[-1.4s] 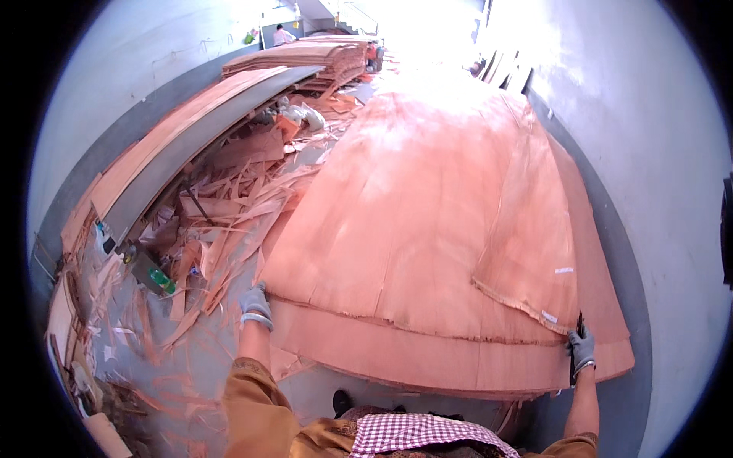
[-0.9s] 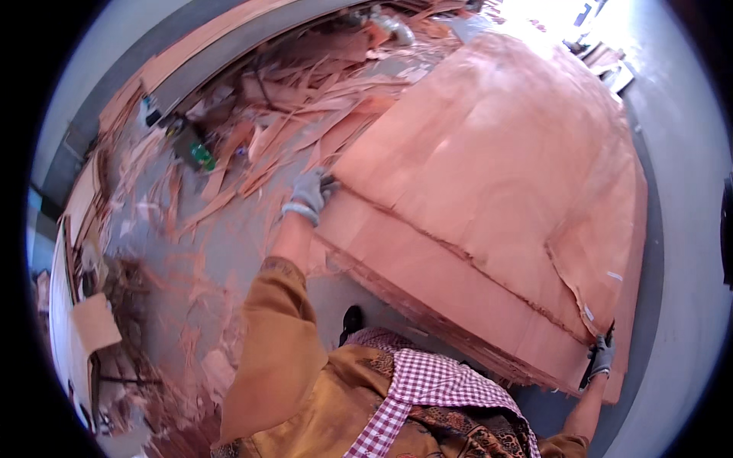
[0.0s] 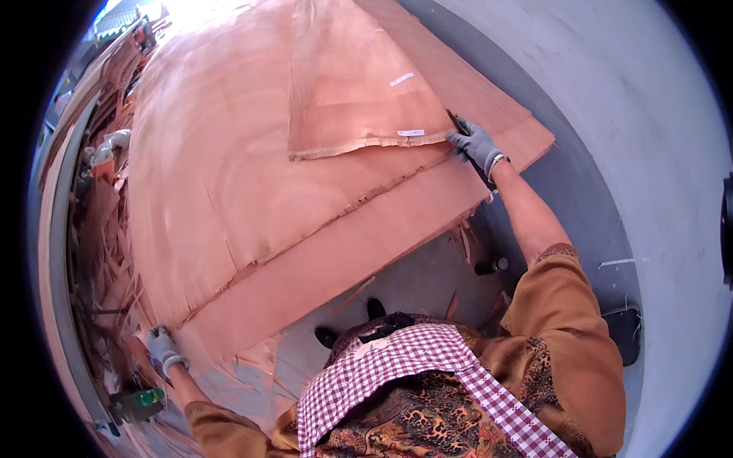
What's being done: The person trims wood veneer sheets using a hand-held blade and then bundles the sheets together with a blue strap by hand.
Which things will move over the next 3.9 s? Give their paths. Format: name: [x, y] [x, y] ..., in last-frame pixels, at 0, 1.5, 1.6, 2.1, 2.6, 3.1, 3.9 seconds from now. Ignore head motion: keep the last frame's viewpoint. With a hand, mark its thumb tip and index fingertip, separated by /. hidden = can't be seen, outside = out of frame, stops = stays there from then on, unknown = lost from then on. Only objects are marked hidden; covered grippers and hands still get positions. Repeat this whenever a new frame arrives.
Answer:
long blue rod with black handle: [481, 174] [437, 64] [433, 64] [427, 64] [421, 59] [254, 69] hidden
small dark hand blade: [459, 124] [495, 127] [487, 125] [479, 122] [477, 124] [353, 143] hidden
large veneer sheet with white tape tabs: [258, 137] [328, 97] [331, 96] [330, 93] stops
left hand: [160, 326]/[158, 325] [266, 260]/[253, 237] [282, 253]/[266, 226] [293, 242]/[281, 217] [312, 240]/[301, 214] [308, 446]/[303, 441] outside
right hand: [449, 134]/[450, 128] [486, 132]/[480, 139] [478, 135]/[475, 140] [476, 132]/[478, 137] [471, 139]/[477, 142] [330, 166]/[336, 172] [135, 456]/[139, 457]

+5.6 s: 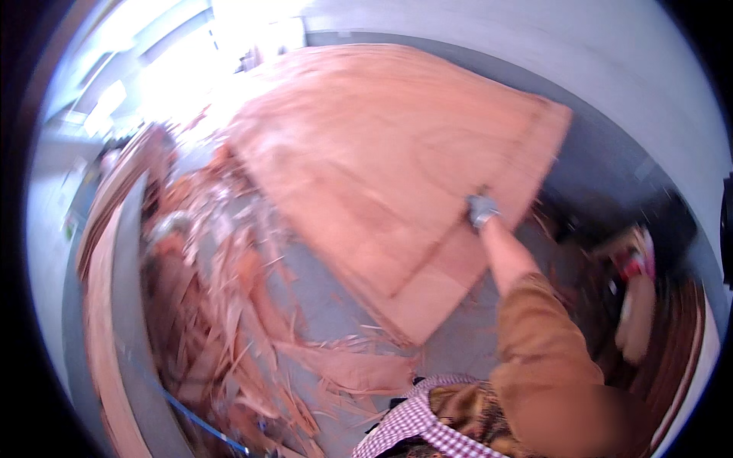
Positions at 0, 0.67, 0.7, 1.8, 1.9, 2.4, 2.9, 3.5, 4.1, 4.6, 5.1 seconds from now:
long blue rod with black handle: [200, 423] [186, 410] [186, 411] [371, 160] [416, 143] [476, 106] [476, 92] [475, 94] [471, 96] stops
small dark hand blade: [481, 192] [488, 206] [485, 205] [576, 273] [580, 264] [572, 191] [555, 120] [545, 109] [548, 102] [540, 115] [538, 114]
large veneer sheet with white tape tabs: [384, 149] [384, 149] [384, 149] [384, 149] [384, 149] [384, 149] [384, 149] [456, 116] [464, 115] [455, 118] [449, 119]
left hand: [267, 454]/[276, 456] [261, 447]/[268, 441] [263, 448]/[269, 442] [436, 255]/[435, 258] [463, 232]/[462, 236] [514, 171]/[516, 175] [520, 152]/[519, 156] [522, 147]/[521, 153] [520, 150]/[518, 155] stops
right hand: [468, 201]/[468, 202] [474, 204]/[472, 207] [479, 202]/[476, 205] [572, 282]/[563, 284] [576, 274]/[567, 276] [571, 199]/[563, 199] [555, 129]/[551, 128] [545, 116]/[545, 113] [549, 106]/[549, 106] [542, 119]/[543, 118] [540, 118]/[540, 117]

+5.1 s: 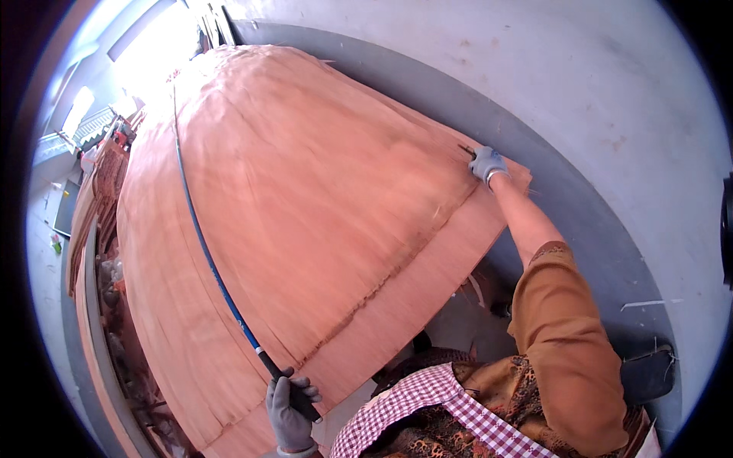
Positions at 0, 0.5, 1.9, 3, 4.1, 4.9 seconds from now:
long blue rod with black handle: [208, 256] [209, 258] [215, 266] [382, 325] [450, 270] [463, 256]
small dark hand blade: [468, 151] [464, 156] [256, 219] [374, 240] [410, 217] [414, 199]
large veneer sheet with white tape tabs: [281, 200] [282, 202] [220, 226] [211, 231] [216, 236] [228, 267]
left hand: [277, 380]/[289, 371] [278, 379]/[290, 370] [304, 368]/[302, 366] [382, 311]/[382, 315] [219, 423]/[225, 423] [218, 418]/[220, 421]
right hand: [469, 163]/[473, 157] [464, 171]/[469, 164] [256, 228]/[237, 203] [364, 255]/[364, 231] [401, 232]/[405, 232] [402, 212]/[408, 211]

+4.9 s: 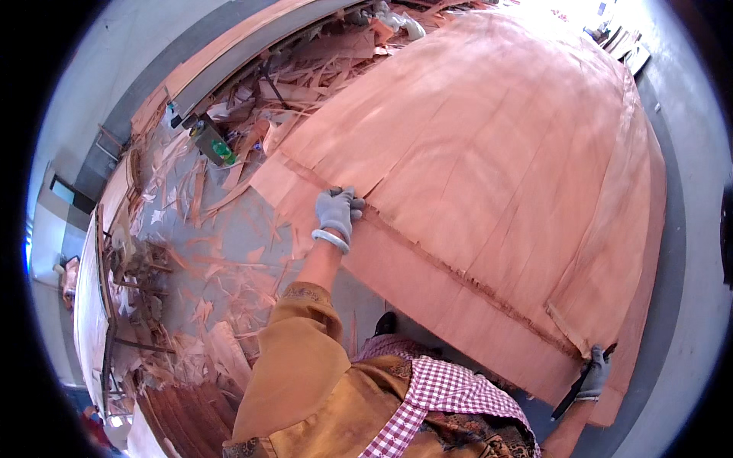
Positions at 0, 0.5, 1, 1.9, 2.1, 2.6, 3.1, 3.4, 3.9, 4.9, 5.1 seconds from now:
long blue rod with black handle: [569, 398] [570, 397] [560, 394] [555, 401] [555, 410] [645, 299] [512, 145] [386, 78] [254, 60] [168, 106] [166, 101]
small dark hand blade: [608, 352] [605, 348] [601, 344] [593, 355] [591, 376] [601, 410] [509, 243] [394, 132] [261, 85] [153, 154] [150, 143]
large veneer sheet with white tape tabs: [487, 160] [490, 179] [525, 206] [551, 155] [551, 156] [540, 66] stops
left hand: [350, 188]/[341, 188] [348, 206]/[346, 208] [323, 175]/[322, 175] [387, 211]/[376, 190] [403, 222]/[396, 197] [408, 227]/[402, 203] [277, 285]/[280, 278] [223, 266]/[228, 270] [205, 269]/[208, 270] [143, 166]/[145, 166] [136, 165]/[138, 166]
right hand: [598, 345]/[598, 348] [597, 345]/[600, 338] [591, 337]/[588, 342] [589, 349]/[586, 350] [579, 375]/[577, 377] [595, 402]/[592, 407] [494, 227]/[489, 232] [378, 128]/[378, 135] [253, 92]/[255, 96] [150, 148]/[150, 152] [148, 137]/[148, 142]

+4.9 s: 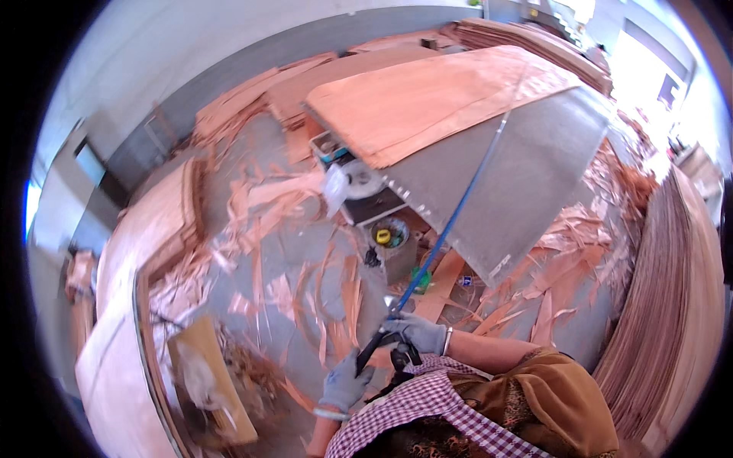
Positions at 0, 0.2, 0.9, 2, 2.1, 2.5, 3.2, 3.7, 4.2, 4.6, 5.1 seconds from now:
long blue rod with black handle: [449, 226] [421, 192] [319, 142] [300, 87] [299, 88] [303, 96] [276, 108] [274, 110] [278, 113] [279, 113] [307, 106]
small dark hand blade: [410, 349] [381, 304] [280, 201] [294, 118] [288, 122] hidden hidden [250, 141] [253, 141] [253, 146] hidden
large plain veneer sheet: [418, 97] [418, 97] [418, 97] [418, 97] [418, 97] [418, 97] [418, 97] [418, 97] [365, 167] [359, 160] [379, 113]
left hand: [371, 369]/[358, 354] [319, 341]/[313, 330] [233, 235]/[235, 233] [209, 161]/[213, 163] [216, 149]/[219, 151] [247, 114]/[254, 113] [317, 131]/[317, 140] [325, 156]/[324, 170] [329, 154]/[328, 167] [325, 142]/[328, 147] [325, 93]/[330, 94]
right hand: [385, 322]/[380, 327] [358, 272]/[352, 281] [275, 186]/[274, 188] [290, 118]/[290, 122] [285, 122]/[284, 127] [282, 128]/[280, 132] [252, 141]/[254, 143] [249, 141]/[256, 144] [253, 141]/[258, 144] [252, 143]/[256, 148] [258, 139]/[257, 147]

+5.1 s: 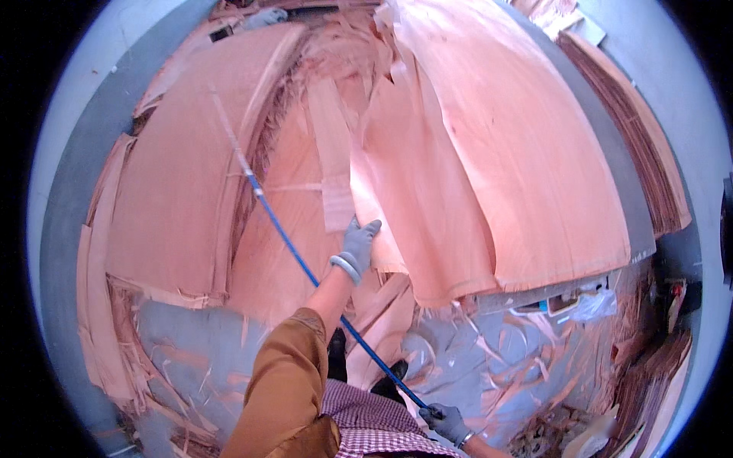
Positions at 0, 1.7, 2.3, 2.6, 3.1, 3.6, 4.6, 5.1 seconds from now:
long blue rod with black handle: [305, 268] [428, 327] [440, 320] [452, 312] [459, 287] [450, 272] [438, 317] [445, 329]
large plain veneer sheet: [464, 177] [491, 126] [498, 131] [505, 134] [492, 113] [489, 100] [497, 102] [502, 109]
left hand: [378, 221]/[376, 210] [435, 60]/[435, 52] [463, 54]/[459, 43] [469, 64]/[468, 48] [471, 87]/[469, 73] [529, 94]/[525, 72] [532, 82]/[527, 63] [567, 105]/[561, 86]
right hand: [419, 414]/[425, 415] [467, 420]/[466, 425] [468, 429]/[467, 434] [470, 433]/[468, 438] [488, 430]/[484, 437] [476, 436]/[471, 445] [505, 453]/outside outside

